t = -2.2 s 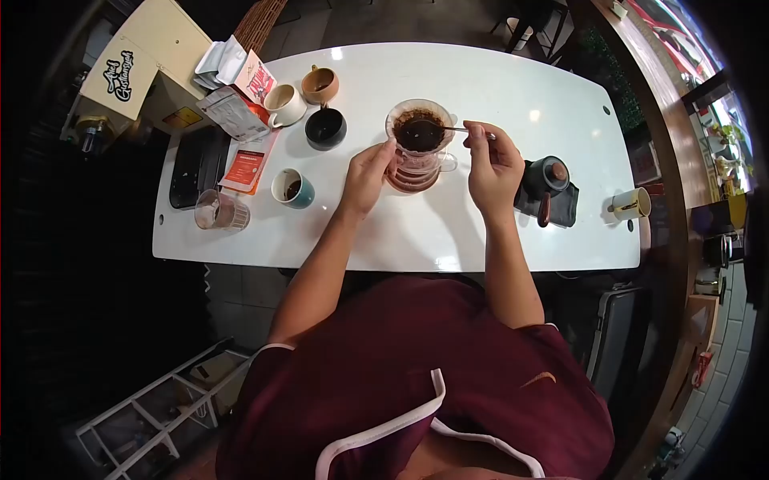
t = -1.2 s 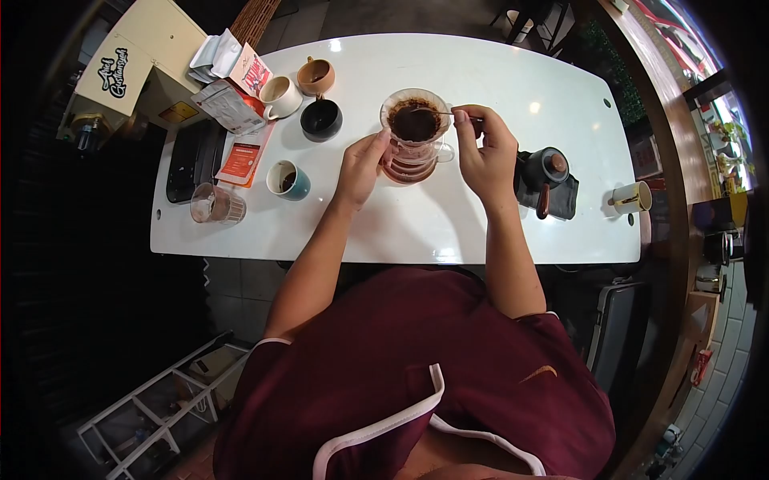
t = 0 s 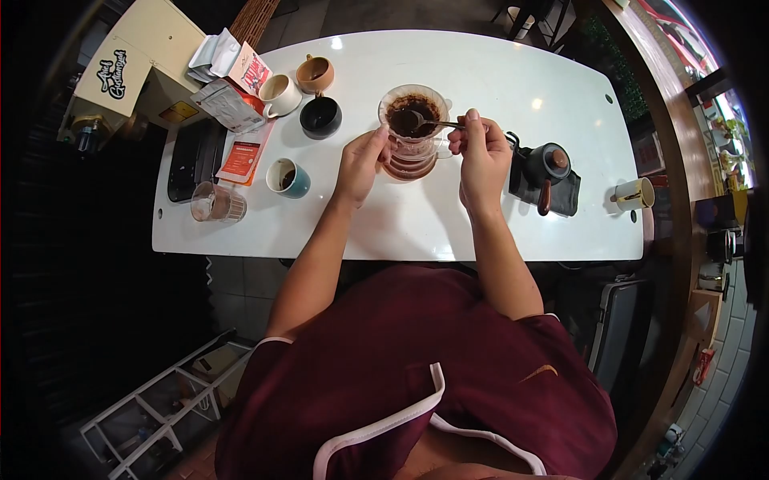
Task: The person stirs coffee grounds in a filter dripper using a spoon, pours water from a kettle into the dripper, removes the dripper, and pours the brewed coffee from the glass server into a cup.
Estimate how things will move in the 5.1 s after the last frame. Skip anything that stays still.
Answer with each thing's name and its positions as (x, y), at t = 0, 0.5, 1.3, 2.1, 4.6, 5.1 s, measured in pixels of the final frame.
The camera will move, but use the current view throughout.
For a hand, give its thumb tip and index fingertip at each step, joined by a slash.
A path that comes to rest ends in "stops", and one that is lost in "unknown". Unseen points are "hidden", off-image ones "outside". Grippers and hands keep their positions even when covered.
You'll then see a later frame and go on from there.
right hand: (473, 113)/(460, 122) (474, 116)/(463, 114) (465, 118)/(461, 120) (446, 123)/(450, 119) stops

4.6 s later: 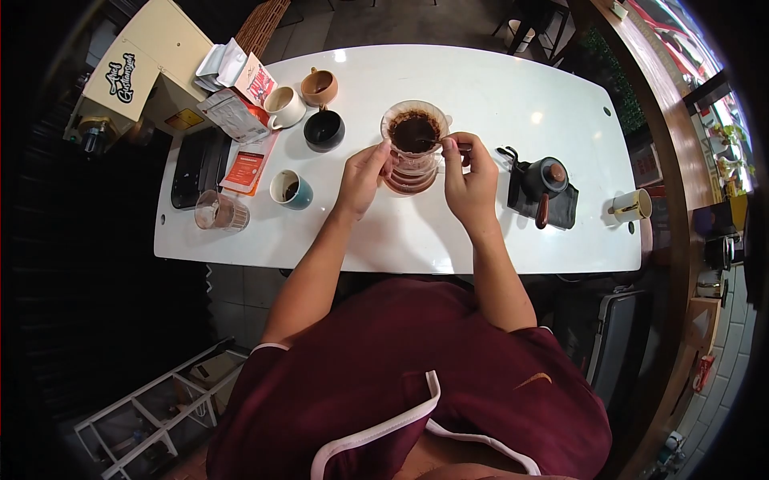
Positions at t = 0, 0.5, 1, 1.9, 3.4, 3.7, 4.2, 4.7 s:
right hand: (447, 142)/(448, 140) (447, 142)/(449, 140) (449, 141)/(450, 139) (461, 125)/(459, 124) (456, 134)/(458, 135) (449, 137)/(453, 137) (460, 135)/(464, 137) (455, 135)/(457, 130)

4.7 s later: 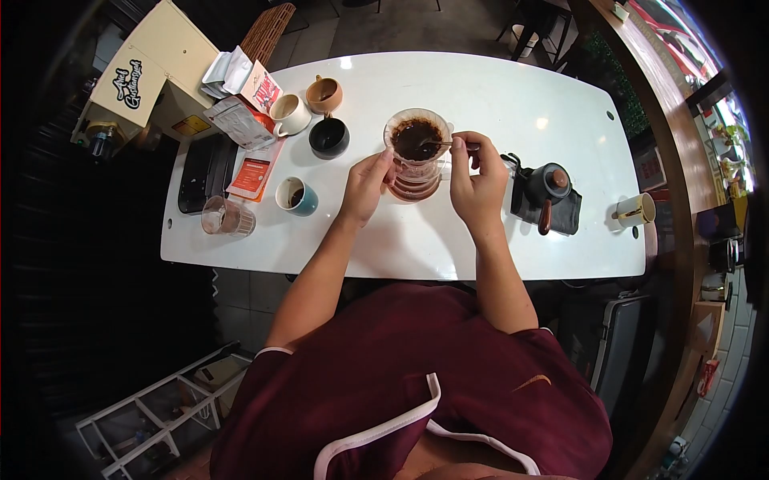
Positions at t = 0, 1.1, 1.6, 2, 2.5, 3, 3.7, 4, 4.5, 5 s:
right hand: (456, 142)/(458, 137) (448, 146)/(452, 144) (447, 151)/(451, 150) (447, 155)/(452, 155) (449, 150)/(452, 147) (446, 150)/(452, 150) (463, 144)/(461, 140) stops

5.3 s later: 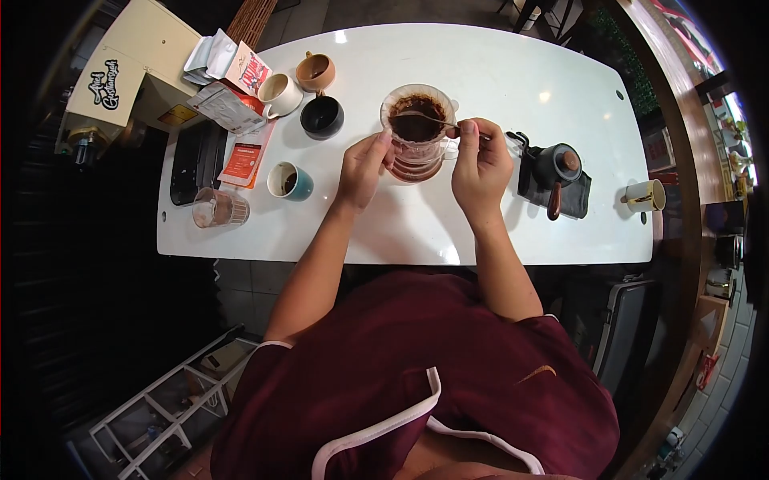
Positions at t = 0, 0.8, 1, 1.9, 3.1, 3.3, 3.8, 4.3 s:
metal spoon: (447, 124) (451, 127) (450, 129) (450, 129) (453, 131) (450, 129) (457, 132) (457, 136)
right hand: (466, 125)/(463, 124) (471, 128)/(465, 126) (471, 128)/(464, 127) (471, 129)/(463, 127) (475, 128)/(467, 128) (474, 129)/(467, 129) (478, 130)/(471, 132) (480, 133)/(472, 134)

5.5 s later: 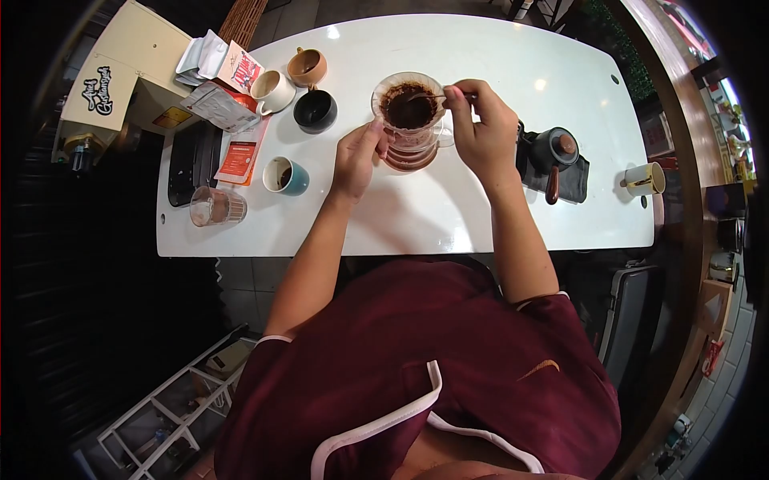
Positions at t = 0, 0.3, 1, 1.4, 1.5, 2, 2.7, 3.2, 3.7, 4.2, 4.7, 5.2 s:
metal spoon: (440, 96) (422, 87) (450, 93) (451, 91) (449, 89) (442, 85) (442, 94) (447, 104) (446, 91) (439, 94) (447, 91) (445, 94)
right hand: (447, 89)/(455, 91) (420, 78)/(431, 81) (464, 66)/(458, 90) (469, 66)/(462, 86) (463, 70)/(459, 82) (452, 78)/(459, 79) (446, 70)/(450, 81) (454, 89)/(455, 90) (458, 89)/(462, 88) (449, 92)/(458, 91) (457, 92)/(463, 92) (459, 94)/(460, 95)

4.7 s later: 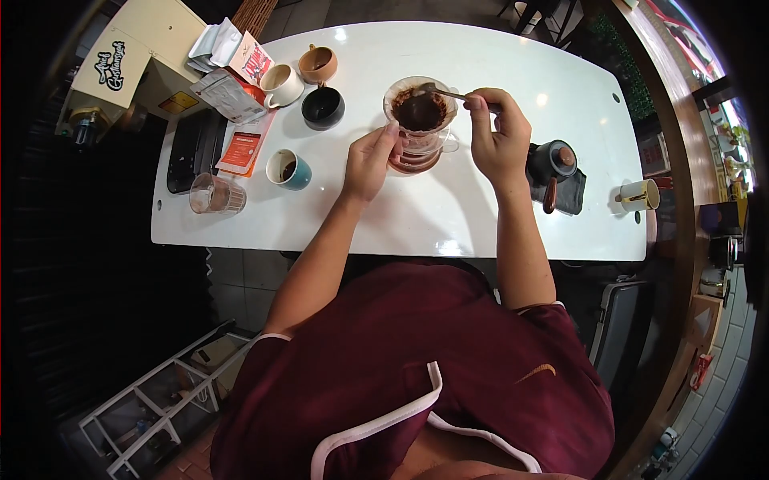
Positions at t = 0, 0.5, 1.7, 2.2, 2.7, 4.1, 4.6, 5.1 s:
metal spoon: (458, 96) (456, 99) (454, 113) (453, 113) (449, 105) (444, 96) (459, 97) (456, 99)
right hand: (468, 98)/(473, 99) (469, 101)/(470, 101) (463, 103)/(468, 109) (465, 101)/(470, 109) (460, 97)/(464, 100) (445, 77)/(454, 89) (483, 76)/(471, 94) (470, 86)/(467, 92)

